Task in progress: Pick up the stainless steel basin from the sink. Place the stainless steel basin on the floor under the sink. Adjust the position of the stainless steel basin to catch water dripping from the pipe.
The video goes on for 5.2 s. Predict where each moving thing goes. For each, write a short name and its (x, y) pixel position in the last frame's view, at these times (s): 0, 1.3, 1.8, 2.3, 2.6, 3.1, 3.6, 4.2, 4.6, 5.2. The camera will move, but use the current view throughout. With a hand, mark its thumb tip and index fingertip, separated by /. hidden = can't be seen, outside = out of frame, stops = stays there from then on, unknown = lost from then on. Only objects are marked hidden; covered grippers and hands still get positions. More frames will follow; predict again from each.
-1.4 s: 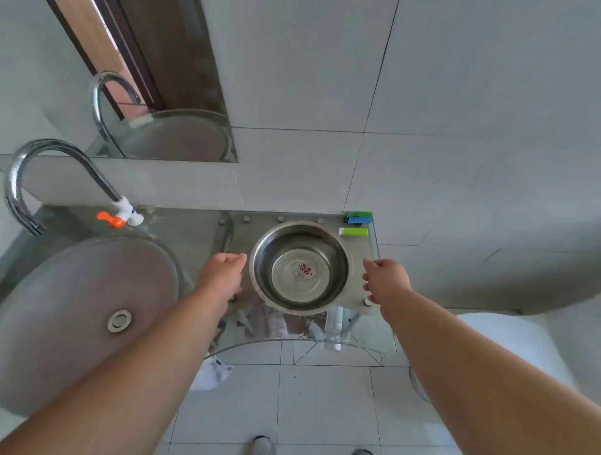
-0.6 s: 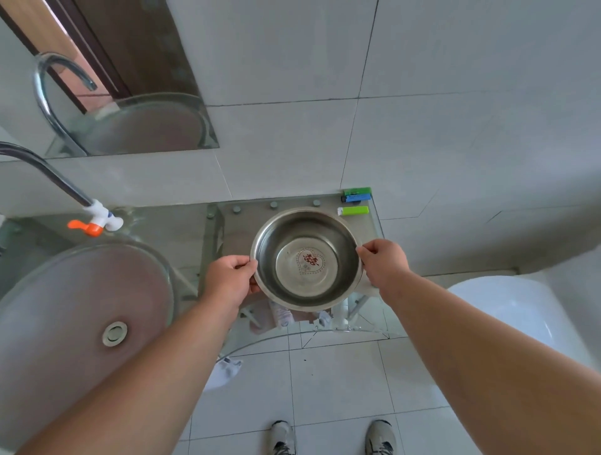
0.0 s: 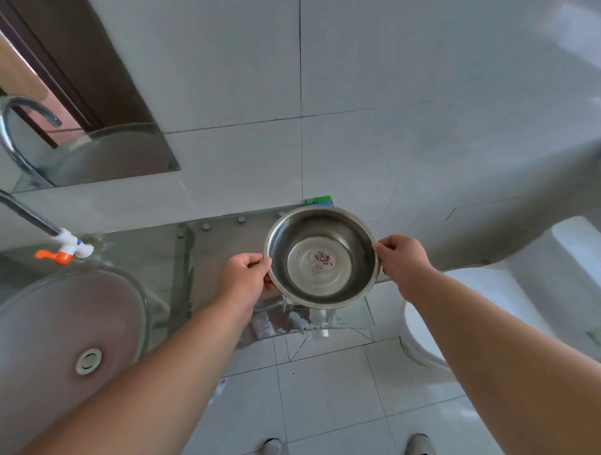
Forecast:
stainless steel basin: (321, 257) (455, 311) (411, 347) (376, 357) (368, 358) (355, 350) (346, 341) (347, 332) stops
left hand: (266, 260)/(268, 261) (404, 328)/(405, 328) (368, 358)/(368, 357) (336, 366)/(338, 365) (332, 366)/(335, 365) (326, 353)/(330, 352) (321, 345)/(322, 343) (322, 338)/(326, 335) stops
right hand: (377, 245)/(373, 253) (499, 292)/(498, 301) (450, 333)/(448, 338) (408, 350)/(410, 356) (397, 353)/(397, 356) (381, 345)/(380, 349) (370, 334)/(370, 336) (371, 324)/(370, 327) stops

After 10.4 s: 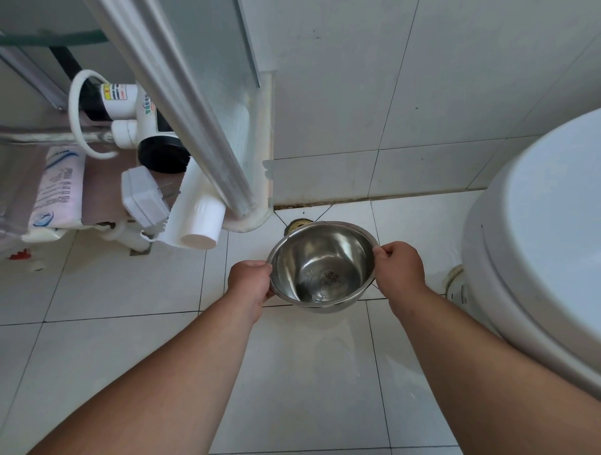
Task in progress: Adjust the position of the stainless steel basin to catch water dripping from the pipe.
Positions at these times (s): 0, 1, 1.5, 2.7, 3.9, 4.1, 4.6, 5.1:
stainless steel basin: (323, 266) (322, 268) (320, 269) (319, 269) (316, 267) (315, 267) stops
left hand: (268, 271)/(276, 268) (267, 275)/(275, 269) (267, 273)/(273, 268) (264, 274)/(269, 272) (261, 269)/(265, 268) stops
right hand: (380, 247)/(377, 262) (378, 248)/(378, 264) (378, 249)/(381, 267) (377, 244)/(383, 262) (375, 237)/(375, 253) (374, 238)/(376, 256) (370, 236)/(370, 252) (365, 233)/(368, 246)

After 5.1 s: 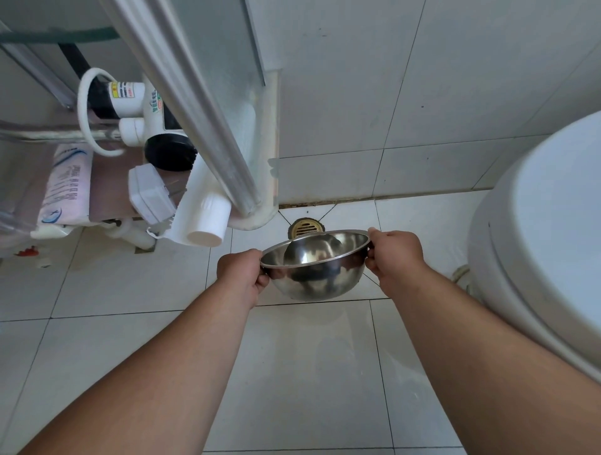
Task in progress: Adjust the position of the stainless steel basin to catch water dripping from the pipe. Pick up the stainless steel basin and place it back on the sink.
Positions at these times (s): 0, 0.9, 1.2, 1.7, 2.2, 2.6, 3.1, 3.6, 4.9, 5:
stainless steel basin: (315, 265) (305, 262) (302, 256) (303, 249) (303, 240) (307, 227) (306, 224) (320, 229) (360, 334) (379, 352)
left hand: (262, 265)/(268, 262) (253, 257)/(255, 255) (252, 243)/(252, 241) (256, 234)/(252, 231) (251, 227)/(246, 221) (246, 209)/(250, 207) (236, 209)/(246, 211) (268, 222)/(272, 223) (256, 350)/(251, 351) (251, 371)/(245, 370)
right hand: (370, 232)/(373, 246) (357, 233)/(361, 236) (354, 229)/(357, 229) (357, 225)/(357, 225) (355, 217)/(355, 215) (368, 205)/(361, 198) (362, 199)/(359, 192) (369, 217)/(380, 207) (458, 338)/(460, 349) (509, 356)/(513, 369)

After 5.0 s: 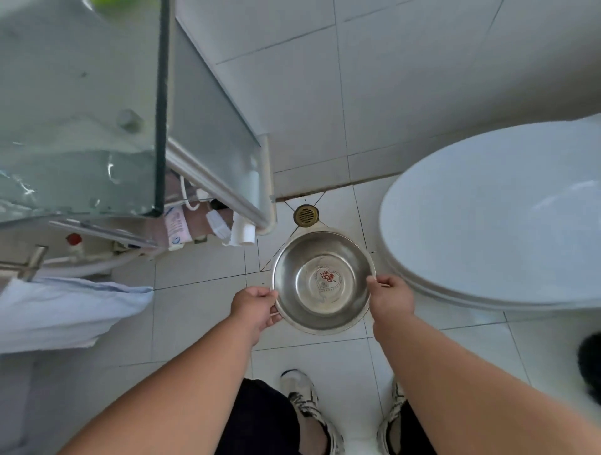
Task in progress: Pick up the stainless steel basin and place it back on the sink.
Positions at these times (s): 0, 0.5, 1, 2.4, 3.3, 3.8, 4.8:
stainless steel basin: (323, 281) (308, 303) (230, 273) outside outside outside outside
left hand: (275, 294)/(272, 294) (219, 333)/(222, 338) (87, 330)/(102, 338) outside outside outside outside
right hand: (372, 277)/(371, 281) (406, 288)/(406, 297) (393, 225)/(393, 250) outside outside outside outside

